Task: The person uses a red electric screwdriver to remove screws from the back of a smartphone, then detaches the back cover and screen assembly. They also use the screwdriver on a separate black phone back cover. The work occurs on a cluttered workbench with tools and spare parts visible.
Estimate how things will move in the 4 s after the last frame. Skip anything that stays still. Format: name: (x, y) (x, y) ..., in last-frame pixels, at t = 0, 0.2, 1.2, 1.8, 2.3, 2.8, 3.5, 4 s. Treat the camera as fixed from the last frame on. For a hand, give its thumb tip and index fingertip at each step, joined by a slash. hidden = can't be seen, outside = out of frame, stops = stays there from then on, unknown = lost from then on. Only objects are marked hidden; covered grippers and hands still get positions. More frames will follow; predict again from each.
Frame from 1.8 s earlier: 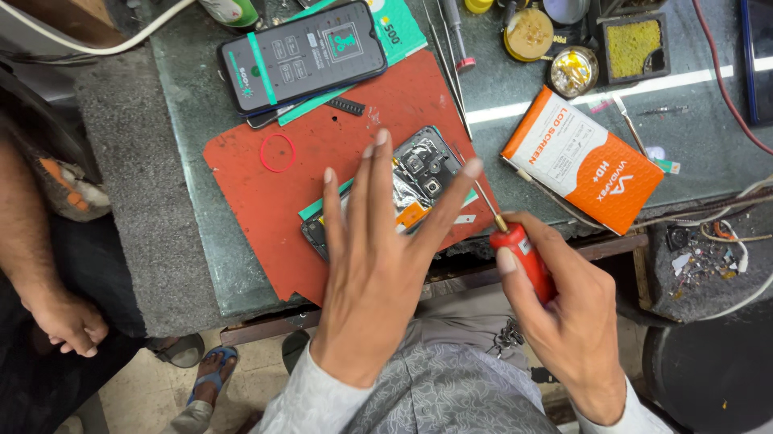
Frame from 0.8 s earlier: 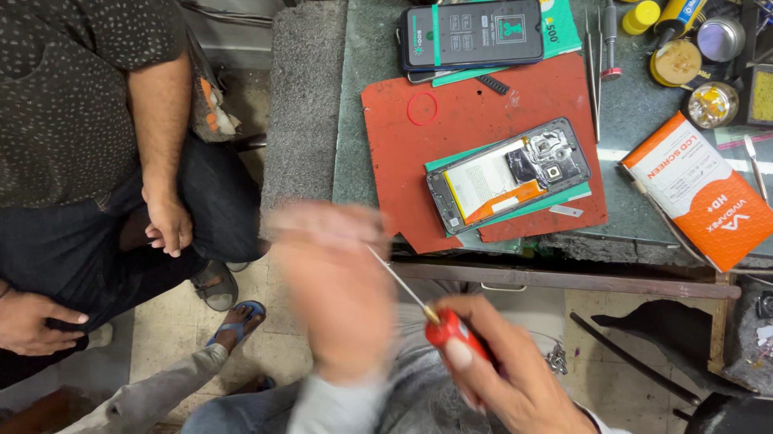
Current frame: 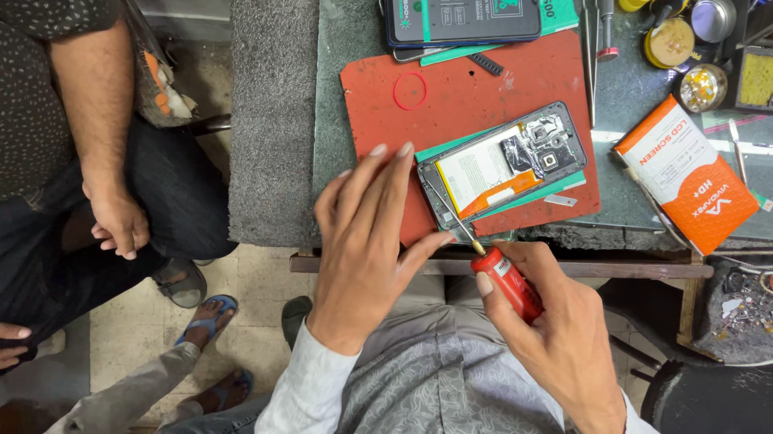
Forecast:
red electric screwdriver: (501, 276) (505, 273) (525, 285) (515, 298) (507, 297) (506, 290) (502, 283) (502, 278)
opened smartphone with exposed battery: (502, 166) (502, 166) (511, 168) stops
left hand: (446, 244)/(400, 158) (454, 240)/(409, 144) (456, 238)/(409, 144) (460, 241)/(411, 149) (462, 246)/(422, 163) (469, 250)/(423, 170) (473, 247)/(408, 166) (474, 247)/(407, 158)
right hand: (483, 283)/(502, 251) (486, 284)/(502, 246) (503, 300)/(516, 260) (499, 306)/(514, 266) (491, 305)/(505, 271) (488, 295)/(505, 262) (485, 289)/(501, 255) (485, 285)/(501, 242)

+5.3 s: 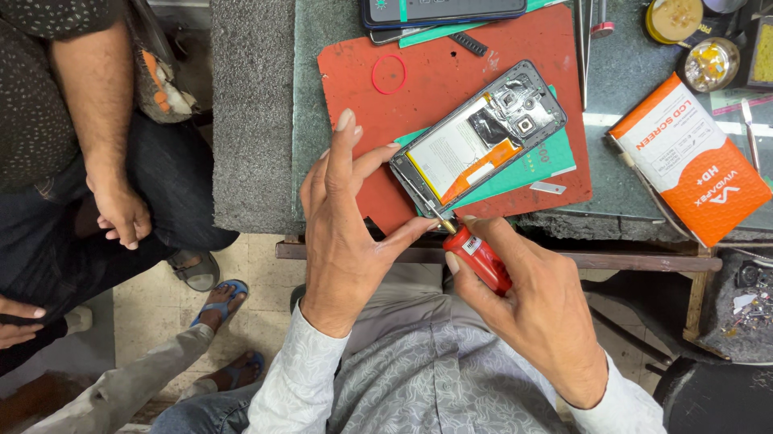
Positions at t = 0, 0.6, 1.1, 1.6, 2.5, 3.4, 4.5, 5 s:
red electric screwdriver: (472, 252) (473, 252) (470, 245) (458, 286) (575, 258) (551, 179) (527, 149) (528, 158)
left hand: (438, 224)/(344, 125) (440, 223)/(348, 124) (438, 222)/(337, 120) (380, 213)/(381, 206) (208, 164)/(211, 187) (491, 232)/(449, 159) (481, 191)/(374, 82) (485, 190)/(373, 81)
right hand: (451, 263)/(468, 223) (453, 264)/(465, 217) (448, 254)/(468, 215) (442, 303)/(452, 257) (560, 268)/(584, 228) (561, 155)/(536, 141) (509, 168)/(520, 113) (503, 182)/(518, 123)

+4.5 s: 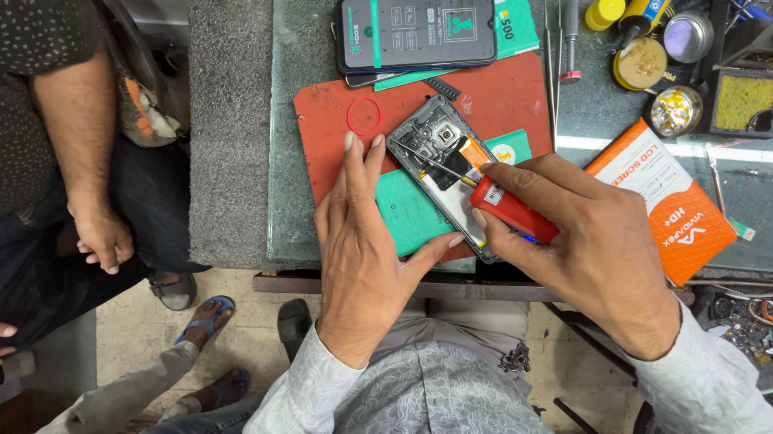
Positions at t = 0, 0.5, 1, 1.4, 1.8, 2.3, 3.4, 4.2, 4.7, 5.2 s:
red electric screwdriver: (501, 204) (502, 213) (508, 225) (525, 243) (534, 255) (544, 272) (569, 306) (581, 323) (587, 332) (600, 332)
opened smartphone with exposed battery: (451, 176) (450, 179) (455, 182) (462, 183) (468, 181) stops
left hand: (458, 240)/(350, 141) (461, 240)/(347, 141) (461, 242)/(351, 144) (476, 252)/(379, 146) (475, 250)/(404, 155) (472, 250)/(405, 158) (471, 249)/(405, 159) (464, 246)/(410, 161) (461, 244)/(410, 159) (470, 248)/(411, 158)
right hand: (484, 222)/(494, 168) (477, 236)/(492, 178) (488, 248)/(502, 190) (506, 262)/(514, 208) (518, 273)/(524, 222) (528, 289)/(533, 236) (552, 320)/(555, 270) (565, 339)/(567, 287) (577, 349)/(575, 294) (585, 344)/(590, 296)

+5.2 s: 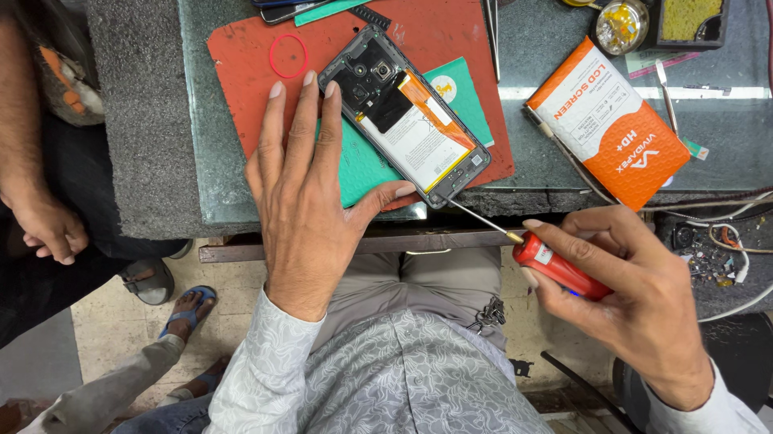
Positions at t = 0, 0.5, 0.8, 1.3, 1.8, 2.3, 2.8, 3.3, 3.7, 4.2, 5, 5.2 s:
red electric screwdriver: (550, 263) (535, 258) (456, 277) (355, 319) (369, 337) (527, 207) (440, 120) (440, 119) (444, 110) (465, 130) (513, 210) (489, 201)
opened smartphone with exposed battery: (405, 117) (404, 113) (396, 112) (396, 112) (396, 112) (396, 112) (381, 108) (382, 109) (384, 112) (389, 113) (390, 94) (384, 85)
left hand: (410, 191)/(329, 91) (408, 185)/(325, 86) (372, 218)/(380, 207) (240, 256)/(231, 255) (156, 262)/(175, 259) (198, 296)/(213, 286) (390, 140)/(299, 23) (394, 147)/(309, 28) (398, 147)/(311, 30) (395, 148)/(312, 35) (423, 135)/(373, 25) (430, 99)/(353, 26)
right hand: (536, 279)/(536, 227) (525, 276)/(526, 220) (458, 290)/(448, 243) (348, 344)/(342, 288) (374, 371)/(363, 314) (502, 216)/(531, 167) (415, 130)/(442, 74) (415, 128)/(440, 71) (422, 125)/(447, 66) (442, 140)/(466, 82) (508, 215)/(511, 187) (476, 199)/(489, 162)

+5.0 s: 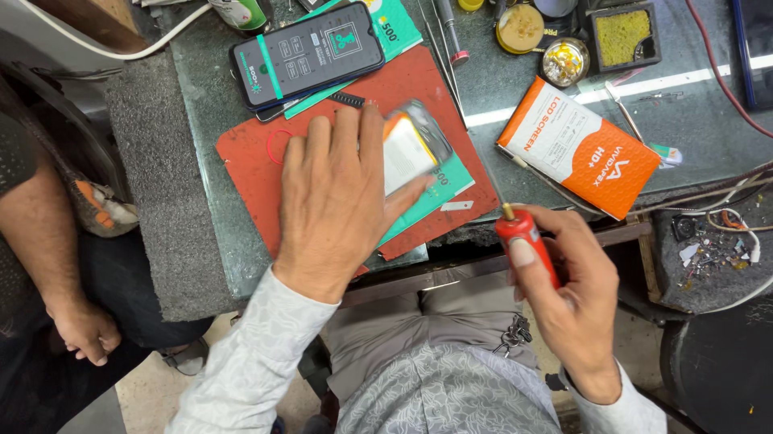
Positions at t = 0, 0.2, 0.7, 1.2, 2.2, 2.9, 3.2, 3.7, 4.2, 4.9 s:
red electric screwdriver: (522, 239) (497, 236) (445, 174) (415, 189) (408, 210) (409, 219) (417, 219) (427, 216) (431, 217) (444, 226)
opened smartphone with exposed battery: (393, 157) (386, 151) (372, 175) (380, 175) (388, 174) (389, 166) (394, 161) (395, 153) stops
left hand: (428, 188)/(369, 111) (427, 157)/(353, 115) (398, 260)/(311, 175) (414, 253)/(322, 193) (435, 271)/(350, 198) (415, 249)/(285, 143) (418, 248)/(291, 139) (420, 240)/(302, 132) (416, 245)/(290, 125) (423, 238)/(293, 124)
right hand: (518, 245)/(515, 218) (486, 236)/(490, 202) (426, 182)/(442, 140) (394, 195)/(413, 150) (388, 211)/(406, 171) (387, 231)/(402, 185) (397, 233)/(411, 185) (407, 227)/(419, 178) (410, 233)/(421, 182) (423, 242)/(433, 189)

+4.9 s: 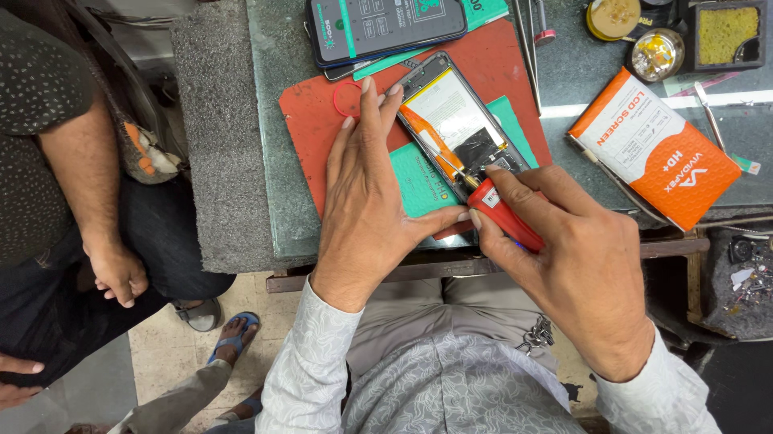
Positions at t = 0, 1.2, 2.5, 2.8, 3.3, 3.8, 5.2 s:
red electric screwdriver: (500, 210) (480, 328) (535, 157) (542, 167) (548, 180) (554, 197) (568, 251)
left hand: (470, 221)/(365, 84) (61, 282)/(69, 271) (489, 223)/(386, 93) (491, 226)/(389, 95) (487, 227)/(392, 97) (489, 225)/(392, 99) (495, 227)/(409, 112)
right hand: (475, 223)/(494, 171) (473, 350)/(464, 295) (519, 175)/(518, 120) (527, 188)/(527, 132) (534, 206)/(535, 143) (539, 219)/(538, 157) (551, 265)/(557, 214)

